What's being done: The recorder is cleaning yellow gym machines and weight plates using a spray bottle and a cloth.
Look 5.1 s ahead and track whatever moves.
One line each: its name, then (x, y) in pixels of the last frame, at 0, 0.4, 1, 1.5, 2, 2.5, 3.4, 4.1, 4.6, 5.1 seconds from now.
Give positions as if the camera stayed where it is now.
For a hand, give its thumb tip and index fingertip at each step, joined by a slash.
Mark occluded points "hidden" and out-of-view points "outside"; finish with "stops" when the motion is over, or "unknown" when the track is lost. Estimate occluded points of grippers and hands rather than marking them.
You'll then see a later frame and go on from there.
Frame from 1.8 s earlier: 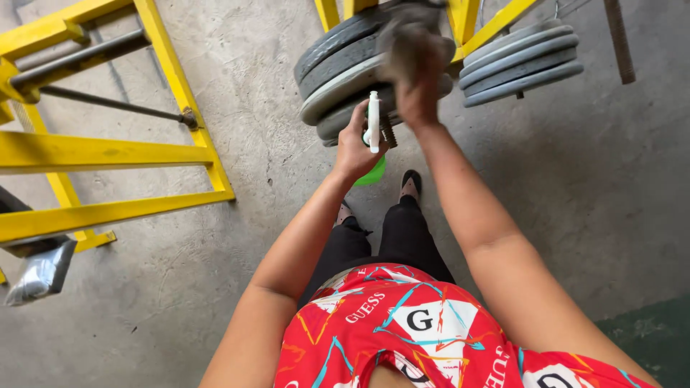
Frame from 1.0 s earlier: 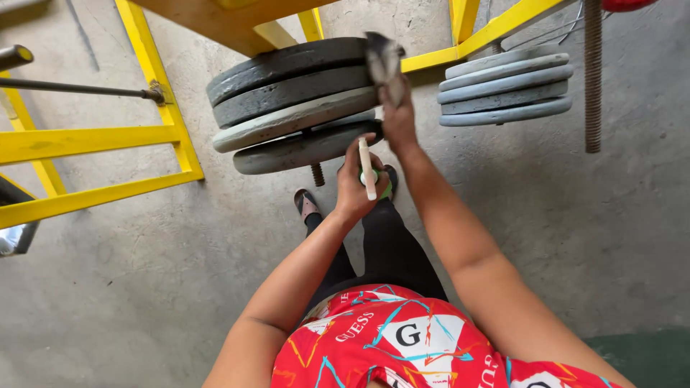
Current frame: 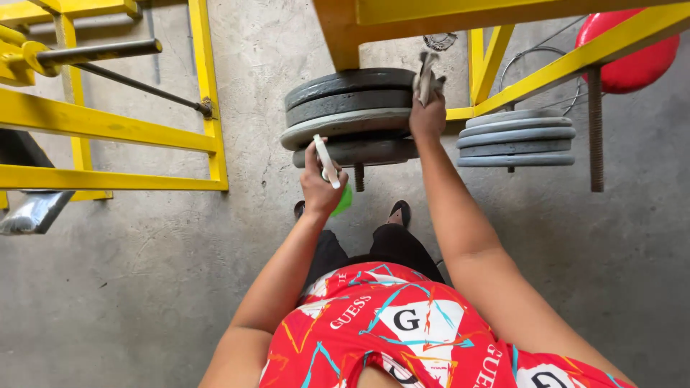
green spray bottle with white trigger: (334, 183) (278, 168) (249, 151) (248, 145) (239, 163) (272, 164) (356, 170) (383, 167) (382, 180) (351, 184)
grey and black cleaning cloth: (428, 78) (310, 100) (316, 92) (317, 139) (297, 168) (328, 156) (352, 95) (438, 84) (430, 120) (413, 133)
left hand: (341, 170)/(322, 138) (286, 172)/(277, 134) (263, 154)/(259, 122) (263, 148)/(261, 123) (252, 170)/(253, 138) (287, 177)/(290, 134) (372, 161)/(357, 122) (394, 156)/(378, 123) (392, 173)/(374, 141) (360, 175)/(340, 146)
right hand: (411, 89)/(414, 83) (338, 117)/(319, 104) (300, 110)/(312, 91) (305, 149)/(313, 135) (297, 180)/(293, 163) (332, 173)/(321, 157) (368, 114)/(365, 94) (424, 100)/(421, 99) (419, 142)/(423, 123) (402, 155)/(407, 133)

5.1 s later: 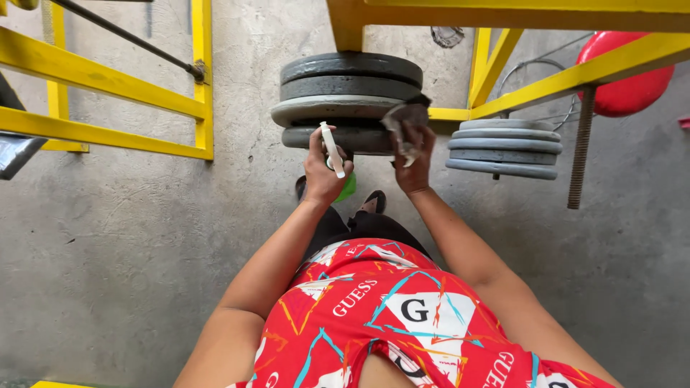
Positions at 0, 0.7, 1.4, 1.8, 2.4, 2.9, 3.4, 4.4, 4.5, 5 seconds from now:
green spray bottle with white trigger: (339, 167) (304, 117) (276, 68) (269, 58) (306, 61) (319, 64) (313, 62) (266, 1) (270, 3) (264, 1)
grey and black cleaning cloth: (406, 124) (365, 68) (330, 4) (336, 7) outside outside outside outside outside outside
left hand: (349, 160)/(331, 127) (323, 109)/(307, 50) (302, 63)/outside (298, 51)/outside (331, 51)/outside (344, 30)/outside (331, 33)/outside outside outside outside
right hand: (393, 145)/(401, 123) (363, 108)/(366, 73) (306, 12)/outside (313, 17)/outside outside outside (350, 3)/outside outside outside outside

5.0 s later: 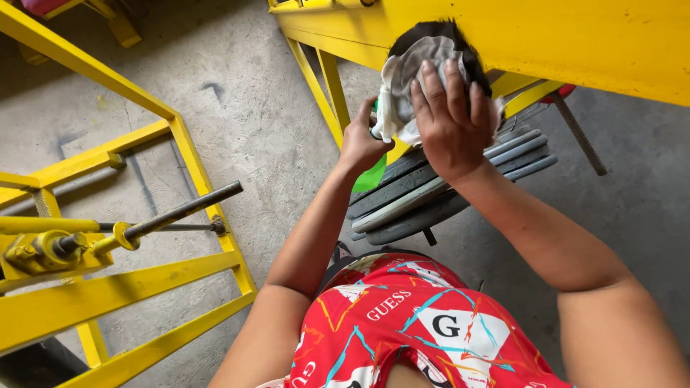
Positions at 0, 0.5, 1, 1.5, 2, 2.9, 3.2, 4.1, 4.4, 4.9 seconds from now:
green spray bottle with white trigger: (375, 151) (374, 136) (340, 82) (370, 58) (409, 68) (357, 8) (312, 14) (303, 45) (300, 46) (291, 21)
grey and black cleaning cloth: (433, 78) (443, 58) (385, 29) (533, 22) (613, 46) outside outside (348, 63) (342, 53) outside
left hand: (391, 143)/(379, 98) (390, 132)/(371, 86) (355, 88)/(355, 40) (373, 82)/(401, 22) (424, 86)/(459, 17) (377, 30)/outside (325, 32)/outside (301, 55)/(329, 34) (299, 51)/(325, 38) (288, 36)/(320, 21)
right hand: (420, 107)/(417, 86) (444, 79)/(440, 50) (372, 43)/(372, 10) (477, 43)/outside (528, 33)/outside (498, 4)/outside outside (349, 69)/(351, 49) (345, 62)/(345, 38) outside

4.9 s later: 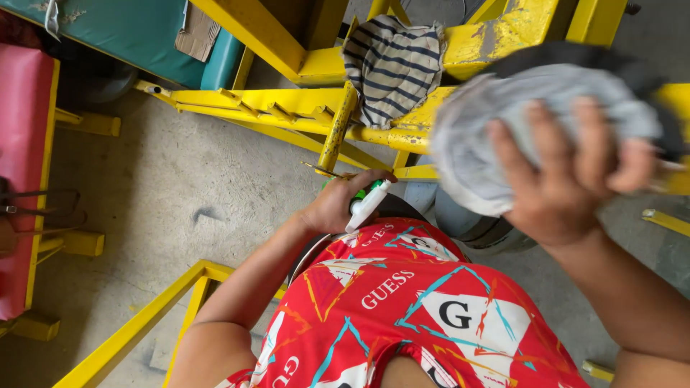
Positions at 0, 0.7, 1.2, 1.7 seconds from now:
green spray bottle with white trigger: (364, 205) (318, 216) (277, 192) (245, 149)
grey and black cleaning cloth: (539, 124) (397, 144) (302, 160) (295, 182)
left hand: (379, 222)/(390, 179) (325, 219)/(325, 179) (293, 196)/(292, 157) (249, 167)/(275, 121)
right hand: (498, 159)/(500, 125) (406, 147)/(385, 127) (305, 193)/(289, 158) (288, 198)/(296, 180)

